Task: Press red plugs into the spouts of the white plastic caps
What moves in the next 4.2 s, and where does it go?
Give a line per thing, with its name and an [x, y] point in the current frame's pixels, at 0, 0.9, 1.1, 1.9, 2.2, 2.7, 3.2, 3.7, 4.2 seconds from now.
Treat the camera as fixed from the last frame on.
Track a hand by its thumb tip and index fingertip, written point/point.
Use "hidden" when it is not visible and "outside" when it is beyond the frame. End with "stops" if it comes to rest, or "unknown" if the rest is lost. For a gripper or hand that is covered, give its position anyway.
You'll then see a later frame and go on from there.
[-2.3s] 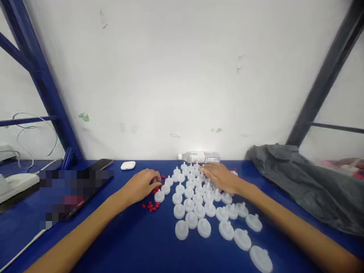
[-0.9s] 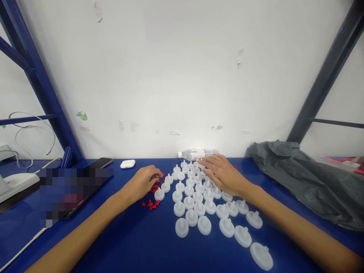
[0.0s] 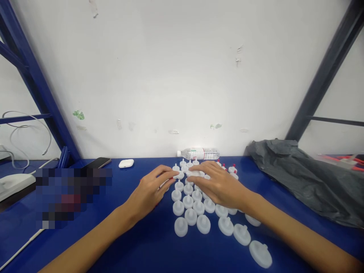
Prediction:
white plastic spouted cap: [192, 175] [191, 185] [191, 185] [191, 186] [189, 190] [187, 193] [200, 166] [202, 164] hidden
small red plug: [172, 178] hidden hidden [186, 188] [189, 199] [189, 202] hidden hidden hidden
left hand: [172, 180]/[180, 174] [180, 187]/[189, 187] [181, 188]/[188, 186] [186, 191]/[190, 184] [189, 203]/[188, 174] [188, 206]/[188, 201] [171, 179]/[176, 172] [162, 174]/[156, 160] [157, 171]/[163, 171]
right hand: [200, 182]/[188, 180] [197, 188]/[188, 190] [197, 189]/[189, 191] [198, 187]/[192, 192] [195, 197]/[195, 202] [194, 203]/[197, 209] [207, 171]/[200, 172] [207, 166]/[202, 160] [206, 167]/[200, 163]

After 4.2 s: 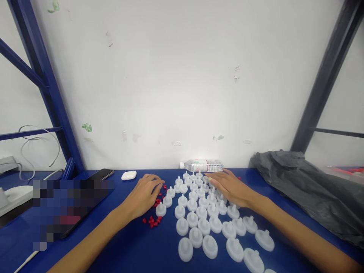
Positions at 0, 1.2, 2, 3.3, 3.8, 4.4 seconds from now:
white plastic spouted cap: hidden [201, 180] [190, 199] [232, 164] [233, 177] [236, 178]
small red plug: hidden [165, 190] [186, 199] hidden hidden [237, 173]
left hand: [161, 184]/[166, 184] [162, 187]/[166, 189] [186, 198]/[189, 200] [161, 181]/[164, 182] [162, 189]/[164, 190] [165, 189]/[165, 192]
right hand: [211, 181]/[204, 176] [202, 182]/[199, 180] [194, 202]/[191, 205] [223, 163]/[221, 163] [231, 168]/[234, 174] [205, 184]/[196, 183]

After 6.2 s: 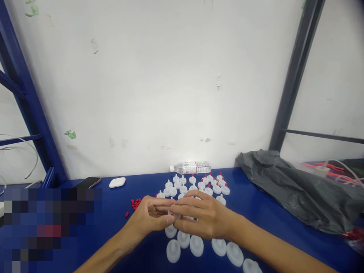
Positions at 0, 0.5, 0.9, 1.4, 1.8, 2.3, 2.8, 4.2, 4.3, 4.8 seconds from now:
white plastic spouted cap: [175, 210] [200, 170] [202, 178] hidden hidden hidden hidden hidden hidden hidden
white plastic spouted cap: [192, 180] [192, 180] [192, 180] [192, 180] [192, 180] [193, 179] [181, 205] [208, 179] hidden hidden
small red plug: [173, 218] [195, 167] hidden hidden hidden hidden hidden hidden hidden hidden
small red plug: hidden hidden hidden hidden hidden [155, 190] [174, 202] hidden hidden hidden
left hand: [177, 218]/[184, 205] [154, 192]/[157, 191] [149, 193]/[152, 197] [152, 193]/[159, 193] [154, 195]/[158, 199] [154, 190]/[157, 191] [171, 204]/[176, 201] [161, 194]/[165, 193] stops
right hand: [179, 217]/[176, 225] [199, 173]/[193, 169] [200, 179]/[195, 177] [201, 173]/[200, 180] [198, 181]/[201, 186] [196, 182]/[190, 179] [185, 203]/[176, 201] [204, 176]/[206, 180] [201, 184]/[202, 185] [200, 170]/[200, 172]

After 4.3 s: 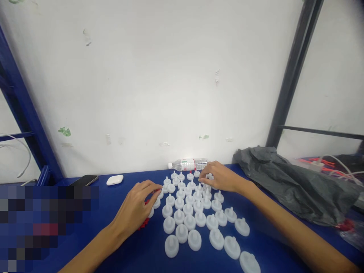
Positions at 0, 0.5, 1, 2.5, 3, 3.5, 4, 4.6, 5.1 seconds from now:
white plastic spouted cap: [197, 174] [197, 169] [183, 204] [172, 216] [202, 175] hidden hidden hidden hidden
white plastic spouted cap: hidden hidden hidden [191, 185] [191, 185] [191, 185] [191, 185] [191, 185] [184, 185]
small red plug: hidden hidden hidden hidden hidden hidden hidden [151, 193] [162, 189]
left hand: [159, 191]/[164, 189] [161, 191]/[164, 189] [175, 209]/[181, 207] [179, 232]/[180, 229] [148, 186]/[150, 186] [151, 195]/[151, 199] [152, 197]/[153, 201] [152, 192]/[152, 194] [161, 191]/[164, 190]
right hand: [200, 180]/[201, 181] [199, 166]/[199, 169] [175, 223]/[184, 205] [180, 222]/[171, 224] [197, 175]/[199, 175] [197, 179]/[199, 181] [195, 184]/[198, 182] [192, 184]/[191, 187] [189, 191]/[182, 191]

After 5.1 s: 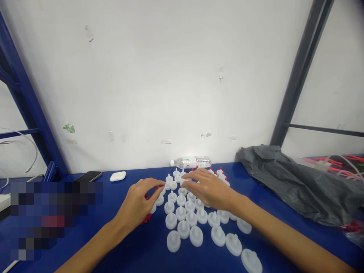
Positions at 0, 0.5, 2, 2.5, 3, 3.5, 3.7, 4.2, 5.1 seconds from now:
white plastic spouted cap: [185, 182] [181, 193] [178, 194] [194, 175] hidden hidden hidden hidden hidden
white plastic spouted cap: hidden hidden hidden hidden hidden [191, 189] [189, 185] [184, 190] [180, 196]
small red plug: [164, 186] [172, 193] [182, 194] hidden hidden hidden hidden hidden hidden
small red plug: hidden hidden hidden hidden hidden hidden [153, 190] [168, 186] [176, 199]
left hand: [163, 187]/[166, 186] [169, 194]/[173, 192] [172, 196]/[177, 192] [149, 186]/[149, 192] [155, 192]/[153, 197] [154, 195]/[154, 199] [154, 190]/[154, 194] [166, 186]/[169, 187] [177, 200]/[176, 186]
right hand: [191, 188]/[183, 188] [187, 198]/[178, 198] [186, 200]/[182, 203] [195, 177]/[191, 175] [193, 180]/[188, 178] [190, 188]/[189, 193] [190, 187]/[187, 186] [191, 192]/[179, 195] [186, 204]/[183, 207]

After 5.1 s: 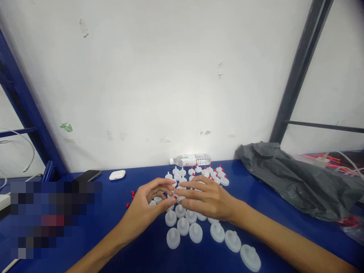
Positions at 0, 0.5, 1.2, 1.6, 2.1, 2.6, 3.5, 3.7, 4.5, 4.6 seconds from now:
white plastic spouted cap: [179, 194] [173, 207] [190, 175] [191, 181] [192, 180] [192, 180] [192, 180] [192, 180] hidden hidden
white plastic spouted cap: hidden [200, 183] hidden hidden hidden hidden [199, 184] [193, 172] [182, 198] [182, 199]
small red plug: [175, 197] [175, 214] [188, 171] hidden hidden hidden [192, 182] [192, 182] hidden hidden
left hand: [176, 198]/[175, 184] [180, 219]/[184, 202] [159, 183]/[162, 188] [153, 183]/[153, 187] [154, 189]/[154, 196] [153, 195]/[152, 200] [153, 190]/[154, 194] [156, 184]/[158, 185] [178, 209]/[185, 208] [179, 209]/[184, 209]
right hand: [185, 202]/[182, 204] [180, 215]/[184, 223] [193, 178]/[187, 177] [192, 184]/[189, 187] [192, 183]/[198, 191] [191, 182]/[195, 190] [196, 180]/[200, 182] [194, 173]/[195, 173] [181, 208]/[183, 202] [181, 208]/[183, 203]

